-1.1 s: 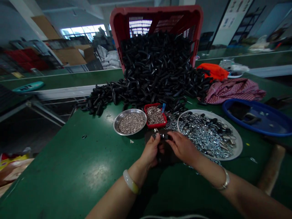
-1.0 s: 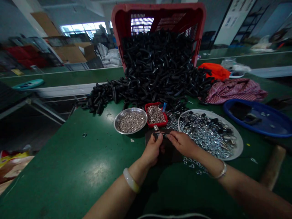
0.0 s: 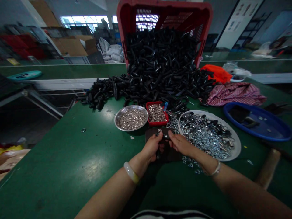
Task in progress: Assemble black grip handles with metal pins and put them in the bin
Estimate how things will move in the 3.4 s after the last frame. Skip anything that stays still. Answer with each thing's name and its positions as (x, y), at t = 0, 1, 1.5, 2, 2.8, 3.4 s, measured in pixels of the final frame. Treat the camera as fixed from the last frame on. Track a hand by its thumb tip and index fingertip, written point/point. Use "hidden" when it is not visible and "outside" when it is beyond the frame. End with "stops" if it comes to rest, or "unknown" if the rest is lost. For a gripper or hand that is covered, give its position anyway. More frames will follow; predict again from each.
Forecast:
wooden-handled hammer: (269, 167) (269, 167) hidden hidden (260, 166) (194, 148)
black grip handle: (159, 146) (162, 137) stops
metal spring connector: (163, 134) (172, 138) stops
left hand: (164, 130)/(163, 136) (167, 143)/(164, 128) (157, 116)/(156, 115) (165, 128)/(163, 128) (169, 131)/(165, 130) (165, 147)/(163, 132)
right hand: (169, 134)/(170, 144) (188, 137)/(189, 132) unknown

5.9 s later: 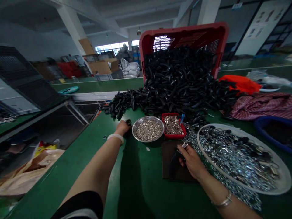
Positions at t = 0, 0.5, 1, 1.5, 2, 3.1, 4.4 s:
black grip handle: (175, 161) (177, 163) (191, 163) (189, 164) (188, 158) (181, 161) (176, 167)
black grip handle: (127, 127) (150, 147) (172, 143) (176, 147) (180, 146) (178, 150) (176, 152)
metal spring connector: (184, 147) (182, 143) (192, 142) (189, 144) (188, 143) (190, 153) (191, 153)
left hand: (134, 127)/(128, 125) (153, 130)/(157, 137) (177, 134)/(178, 139) (181, 136)/(183, 145) (184, 134)/(186, 142) (191, 171)/(186, 142) (182, 146)/(180, 146)
right hand: (178, 145)/(179, 149) (176, 144)/(176, 146) (185, 143)/(184, 143) (183, 145)/(185, 150) (182, 144)/(183, 147) (170, 129)/(170, 127) (199, 149)/(198, 147)

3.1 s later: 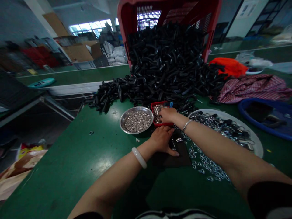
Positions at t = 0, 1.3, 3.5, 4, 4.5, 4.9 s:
wooden-handled hammer: outside outside (237, 158) (276, 170) outside outside
black grip handle: (170, 149) (165, 155) (167, 156) (167, 156) (165, 156) (163, 142)
black grip handle: (167, 139) (165, 140) hidden hidden (164, 134) (161, 132)
left hand: (179, 157)/(175, 130) (171, 135)/(169, 134) (180, 157)/(177, 130) (179, 159)/(175, 129) (166, 147)/(171, 137) (169, 138)/(169, 143)
right hand: (159, 118)/(159, 116) (187, 136)/(186, 134) (240, 179)/(241, 156) (266, 179)/(276, 162) unknown

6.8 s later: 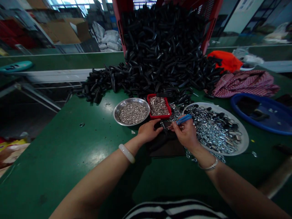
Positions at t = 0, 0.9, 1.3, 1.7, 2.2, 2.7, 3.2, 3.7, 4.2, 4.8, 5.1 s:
black grip handle: (156, 124) (156, 125) (154, 131) stops
blue-handled awl: (182, 120) (180, 108) (165, 100) stops
left hand: (162, 128)/(160, 119) (163, 128)/(160, 119) (142, 115)/(140, 111) (136, 114)/(135, 114) (135, 113)/(135, 113) (136, 113)/(136, 113) (160, 125)/(160, 125) (164, 126)/(163, 125) (164, 127)/(164, 126) (165, 128)/(164, 127) (164, 123)/(163, 124)
right hand: (173, 123)/(178, 119) (169, 112)/(173, 107) (161, 108)/(166, 106) (143, 114)/(142, 112) (142, 115)/(142, 113) (141, 111)/(140, 112) (174, 121)/(174, 124) (177, 126)/(176, 128) (176, 128)/(176, 130) (174, 125)/(177, 129) (173, 121)/(173, 123)

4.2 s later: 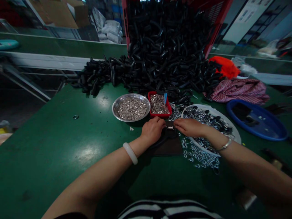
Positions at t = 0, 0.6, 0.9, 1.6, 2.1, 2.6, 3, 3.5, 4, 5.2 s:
left hand: (164, 126)/(163, 125) (165, 126)/(164, 126) (165, 122)/(164, 123) (158, 111)/(159, 116) (155, 119)/(155, 117) (156, 123)/(157, 119) (159, 126)/(161, 115) (164, 127)/(173, 116) (166, 130)/(175, 123) (164, 128)/(175, 120)
right hand: (175, 127)/(176, 130) (174, 125)/(176, 128) (174, 120)/(174, 122) (161, 114)/(160, 113) (169, 130)/(168, 130) (168, 130)/(166, 129) (169, 132)/(167, 132) (171, 139)/(167, 132) (173, 142)/(168, 134) (173, 141)/(168, 134)

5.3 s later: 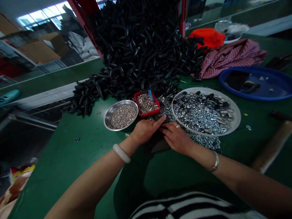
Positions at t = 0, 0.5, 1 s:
left hand: (155, 127)/(164, 116) (155, 128)/(163, 119) (155, 125)/(157, 113)

